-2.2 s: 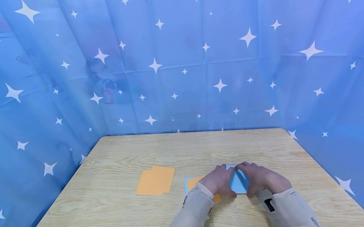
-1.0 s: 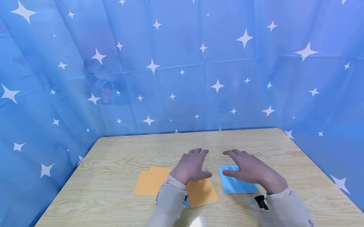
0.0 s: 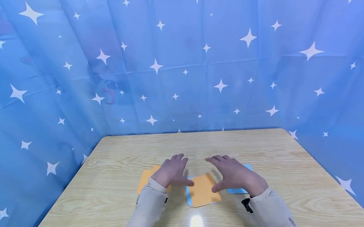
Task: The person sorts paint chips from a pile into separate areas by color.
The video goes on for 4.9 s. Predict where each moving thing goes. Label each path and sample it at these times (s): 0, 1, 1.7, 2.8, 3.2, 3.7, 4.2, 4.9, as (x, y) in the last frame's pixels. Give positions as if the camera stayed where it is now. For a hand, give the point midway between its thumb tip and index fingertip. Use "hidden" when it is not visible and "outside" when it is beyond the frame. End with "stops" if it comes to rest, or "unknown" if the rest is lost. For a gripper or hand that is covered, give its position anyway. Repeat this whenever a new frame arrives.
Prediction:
orange paint chip: (204, 190) (204, 188) (205, 185) (201, 168) (192, 166) (175, 165) (165, 171) (161, 176)
left hand: (195, 172) (204, 187) (207, 190) (203, 170) (193, 167) (177, 167) (168, 173) (162, 178)
right hand: (213, 175) (211, 188) (212, 186) (207, 170) (197, 168) (180, 168) (170, 173) (167, 180)

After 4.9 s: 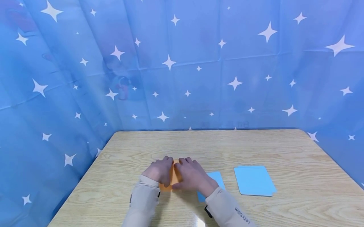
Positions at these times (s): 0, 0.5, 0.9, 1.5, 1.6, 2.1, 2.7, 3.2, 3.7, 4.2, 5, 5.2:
left hand: (173, 175) (172, 179) (173, 181) (180, 161) (181, 157) (191, 151) (199, 155) (204, 158) (205, 172) (207, 184) (208, 189) (208, 188)
right hand: (178, 178) (179, 183) (178, 184) (188, 163) (192, 159) (208, 149) (220, 150) (222, 153) (224, 166) (219, 177) (216, 187) (216, 187)

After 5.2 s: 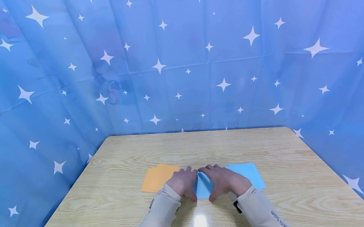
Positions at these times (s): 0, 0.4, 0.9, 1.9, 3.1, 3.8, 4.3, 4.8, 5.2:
blue paint chip: (204, 185) (204, 182) (202, 171) (206, 159) (235, 161) (240, 174) (240, 178) stops
left hand: (200, 187) (202, 186) (201, 172) (206, 160) (234, 163) (239, 177) (239, 183) stops
right hand: (208, 186) (208, 184) (207, 169) (213, 158) (240, 160) (244, 175) (244, 181) (246, 183) (245, 184)

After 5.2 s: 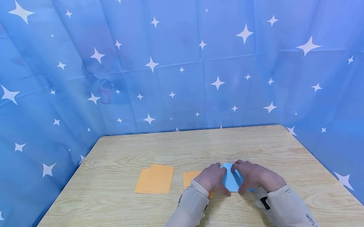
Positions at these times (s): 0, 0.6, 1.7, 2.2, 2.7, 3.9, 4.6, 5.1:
orange paint chip: (196, 183) (196, 183) (196, 183) (196, 183) (196, 183) (196, 182) (195, 165) (194, 162)
left hand: (233, 184) (226, 175) (189, 167) (194, 178) (196, 186) (196, 184) (196, 165) (194, 162)
right hand: (239, 183) (236, 176) (216, 168) (205, 177) (205, 181) (204, 181) (205, 164) (203, 161)

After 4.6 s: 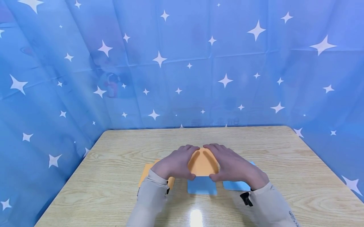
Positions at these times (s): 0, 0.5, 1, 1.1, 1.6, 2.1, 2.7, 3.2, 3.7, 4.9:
orange paint chip: (202, 163) (201, 160) (194, 160) (191, 161) (174, 163) (165, 168) (165, 174) stops
left hand: (202, 163) (200, 160) (193, 160) (190, 161) (172, 163) (163, 173) (161, 181) (160, 183) (163, 182) (182, 167)
right hand: (211, 162) (210, 160) (203, 159) (200, 159) (182, 161) (173, 167) (174, 181) (173, 183) (172, 182) (189, 160)

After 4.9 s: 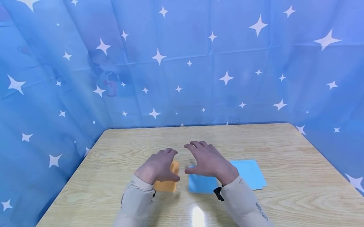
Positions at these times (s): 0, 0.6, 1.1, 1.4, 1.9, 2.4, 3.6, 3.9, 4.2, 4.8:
left hand: (182, 166) (189, 168) (199, 172) (200, 180) (201, 181) (203, 181) (204, 180) (204, 180) (205, 180) (204, 177)

